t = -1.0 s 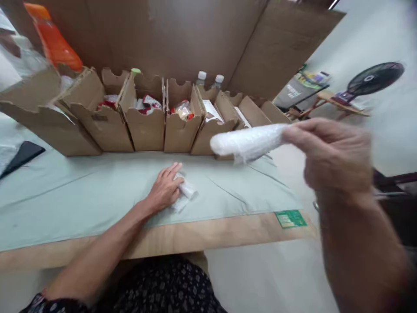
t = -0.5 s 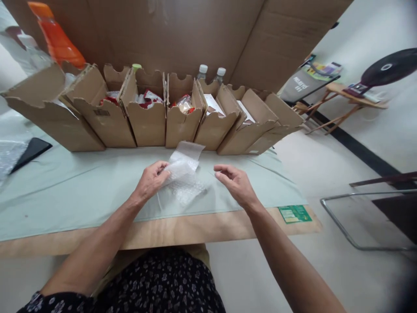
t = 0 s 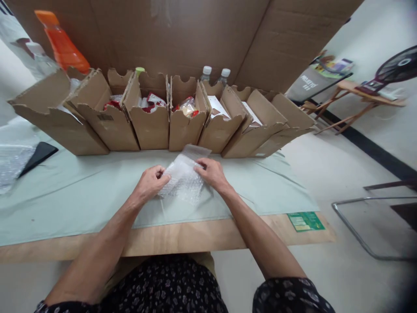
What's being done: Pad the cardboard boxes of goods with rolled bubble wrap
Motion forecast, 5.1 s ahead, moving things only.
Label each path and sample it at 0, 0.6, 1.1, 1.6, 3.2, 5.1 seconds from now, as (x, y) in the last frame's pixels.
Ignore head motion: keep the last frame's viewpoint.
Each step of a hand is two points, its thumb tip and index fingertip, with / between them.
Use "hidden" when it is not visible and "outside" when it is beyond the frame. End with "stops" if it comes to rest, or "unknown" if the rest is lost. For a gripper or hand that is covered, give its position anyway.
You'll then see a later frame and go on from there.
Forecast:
bunch of bubble wrap pieces: (182, 178) (179, 179) (185, 182) (186, 181) (182, 176) (176, 168)
folded bubble wrap piece: hidden (145, 103) (145, 103) (145, 103) (145, 103) (129, 58)
left hand: (172, 177)/(167, 177) (177, 174)/(173, 170) (173, 173)/(164, 163) (172, 180)/(165, 161) (172, 175)/(171, 168) (174, 171)/(168, 162)
right hand: (197, 167)/(196, 162) (189, 177)/(184, 178) (218, 126)/(223, 125) (211, 111)/(218, 112) (190, 109)/(187, 111) (146, 85)/(147, 87)

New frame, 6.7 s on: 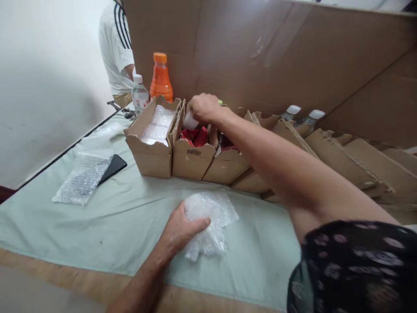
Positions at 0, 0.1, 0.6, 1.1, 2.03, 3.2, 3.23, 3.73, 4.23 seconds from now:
bunch of bubble wrap pieces: (208, 223) (206, 221) (187, 226) outside (105, 175) stops
small bubble wrap roll: (191, 118) (198, 106) (273, 224) (141, 215) hidden hidden hidden hidden hidden
white bubble wrap piece: (158, 124) (158, 124) (158, 124) (158, 124) (158, 124) (97, 131) (103, 143) (103, 143) hidden
left hand: (208, 219)/(199, 206) (208, 221)/(199, 207) (191, 249)/(181, 222) outside (92, 179)/(54, 160) (15, 188)/outside (15, 188)/(1, 173) (22, 191)/(9, 177) (162, 253)/(159, 226)
right hand: (193, 115)/(192, 113) (210, 104)/(207, 105) (289, 228)/(290, 231) (175, 210)/(170, 213) (136, 208)/(125, 205) (94, 150)/(86, 141) (100, 157)/(87, 145) (203, 245)/(194, 235) (312, 311)/(300, 297)

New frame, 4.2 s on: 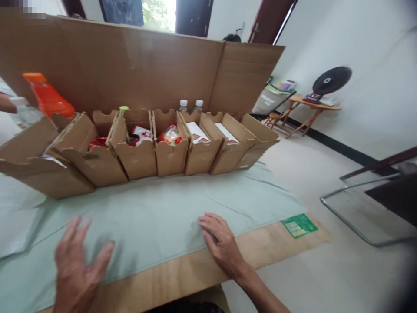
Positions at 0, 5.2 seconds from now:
left hand: (101, 261)/(88, 236) outside/(6, 257)
right hand: (207, 229)/(198, 225) (187, 241)/(187, 218)

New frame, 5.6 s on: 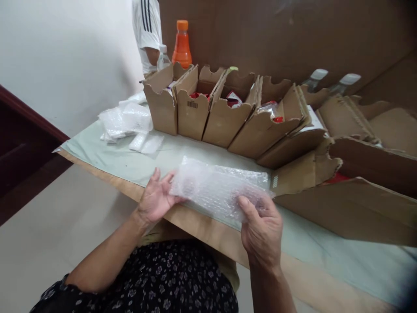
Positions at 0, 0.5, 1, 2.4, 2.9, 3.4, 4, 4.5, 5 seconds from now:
long bubble wrap sheet: (220, 189) (228, 195) (134, 160) (140, 127) (137, 137) stops
clear bubble wrap strip: hidden hidden hidden (220, 178) (229, 189) (238, 198) (224, 194) (240, 216) (246, 219)
left hand: (165, 167)/(186, 171) (185, 183)/(183, 175) (103, 155)/(98, 156) (120, 128)/(113, 126) (216, 188)/(225, 175) (220, 198)/(224, 181) (202, 178)/(203, 176) (209, 191)/(209, 174) (223, 225)/(233, 207)
right hand: (239, 192)/(240, 187) (250, 200)/(251, 198) (200, 163)/(196, 161) (251, 184)/(247, 181) (237, 194)/(232, 179) (250, 222)/(256, 202) (248, 192)/(244, 188) (280, 223)/(275, 209) (271, 233)/(262, 219)

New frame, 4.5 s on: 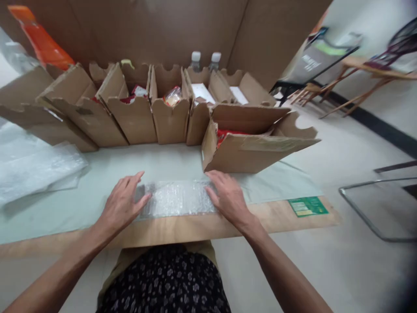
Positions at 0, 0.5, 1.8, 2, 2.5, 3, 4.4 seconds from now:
clear bubble wrap strip: (179, 198) (185, 197) (174, 176) (173, 175) (168, 185) (166, 195) (383, 112)
cardboard box with red packets: (255, 141) (255, 141) (255, 141) (255, 141) (255, 141) (255, 141) (244, 150)
left hand: (143, 193)/(140, 176) (168, 216)/(172, 194) (167, 196)/(174, 190) (167, 190)/(171, 180) (162, 201)/(167, 195) (159, 205)/(163, 197) (233, 159)/(240, 162)
right hand: (207, 186)/(202, 177) (205, 198)/(198, 190) (199, 204)/(193, 187) (190, 202)/(180, 196) (185, 194)/(181, 187) (179, 197)/(172, 197) (363, 125)/(382, 117)

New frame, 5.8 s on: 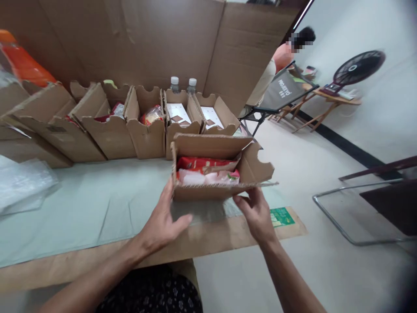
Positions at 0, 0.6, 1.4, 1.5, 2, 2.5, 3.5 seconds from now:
cardboard box with red packets: (218, 167) (187, 155) (247, 170) (249, 170) (260, 162) (249, 127) (228, 131)
left hand: (187, 212)/(179, 177) (138, 227)/(129, 179) (235, 255)/(224, 197) (242, 258)/(234, 200) (177, 206)/(184, 196) (177, 206)/(183, 198) (185, 208)/(183, 177)
right hand: (233, 193)/(238, 183) (210, 194)/(219, 173) unknown

